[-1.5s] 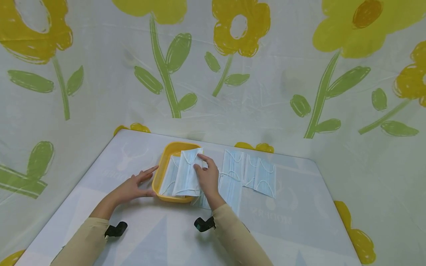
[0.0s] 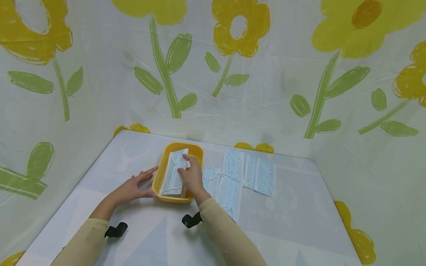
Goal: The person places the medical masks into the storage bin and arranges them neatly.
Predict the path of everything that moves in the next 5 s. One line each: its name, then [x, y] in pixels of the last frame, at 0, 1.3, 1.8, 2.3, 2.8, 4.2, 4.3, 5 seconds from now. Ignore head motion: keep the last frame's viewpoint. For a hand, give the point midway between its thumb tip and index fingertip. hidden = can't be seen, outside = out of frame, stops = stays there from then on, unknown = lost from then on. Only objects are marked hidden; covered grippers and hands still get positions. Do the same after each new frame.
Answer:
right hand: [179, 162] [177, 166] [180, 167] [181, 167] [187, 167] [205, 172] [206, 173] [216, 178]

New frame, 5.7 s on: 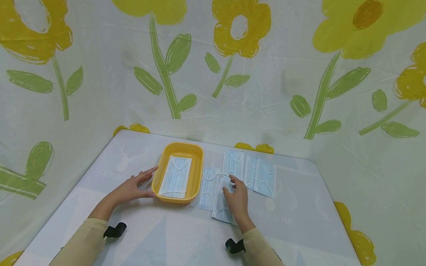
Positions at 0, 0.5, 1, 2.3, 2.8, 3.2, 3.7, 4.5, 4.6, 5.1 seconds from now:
right hand: [225, 183] [231, 184] [236, 185] [238, 185] [236, 187] [235, 187] [233, 188] [235, 187] stops

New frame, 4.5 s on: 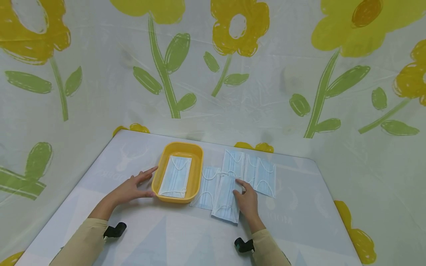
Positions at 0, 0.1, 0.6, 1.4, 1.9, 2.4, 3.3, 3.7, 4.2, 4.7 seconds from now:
light blue medical mask: [227, 197] [228, 197] [229, 196] [230, 195] [231, 194] [230, 192] [226, 187] [223, 184] [219, 181] [213, 177]
right hand: [235, 187] [235, 186] [236, 185] [238, 183] [238, 181] [238, 178] [233, 172] [230, 169] [226, 166] [221, 162]

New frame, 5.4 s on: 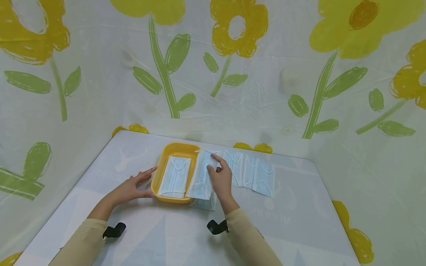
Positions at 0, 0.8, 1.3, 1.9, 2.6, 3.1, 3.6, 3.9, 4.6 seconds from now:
light blue medical mask: [202, 175] [195, 174] [187, 172] [179, 172] [174, 173] [172, 173] [174, 175] [175, 175] [176, 177]
right hand: [208, 161] [200, 160] [192, 158] [184, 158] [176, 161] [175, 163] [175, 165] [177, 164] [182, 164]

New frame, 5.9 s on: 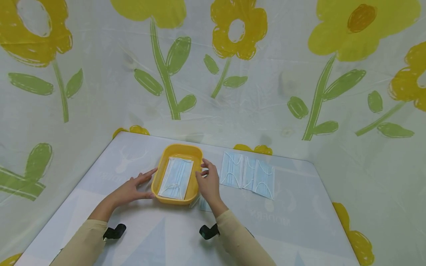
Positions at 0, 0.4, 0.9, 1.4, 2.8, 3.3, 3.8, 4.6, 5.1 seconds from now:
light blue medical mask: [205, 204] [205, 204] [205, 204] [205, 204] [205, 204] [205, 204] [208, 187] stops
right hand: [198, 166] [205, 167] [209, 172] [212, 176] [213, 180] [210, 182] [211, 182] [214, 181] [217, 180]

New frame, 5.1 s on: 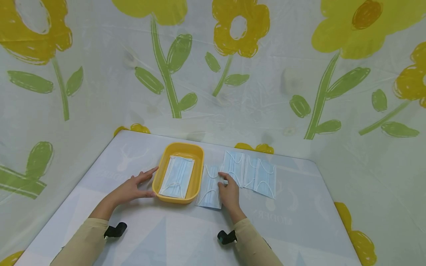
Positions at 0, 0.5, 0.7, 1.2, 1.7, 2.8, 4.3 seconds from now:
light blue medical mask: [211, 187] [212, 185] [213, 183] [216, 178] [217, 174] [215, 169] [185, 170]
right hand: [218, 179] [220, 177] [221, 176] [224, 172] [226, 167] [223, 162] [190, 163]

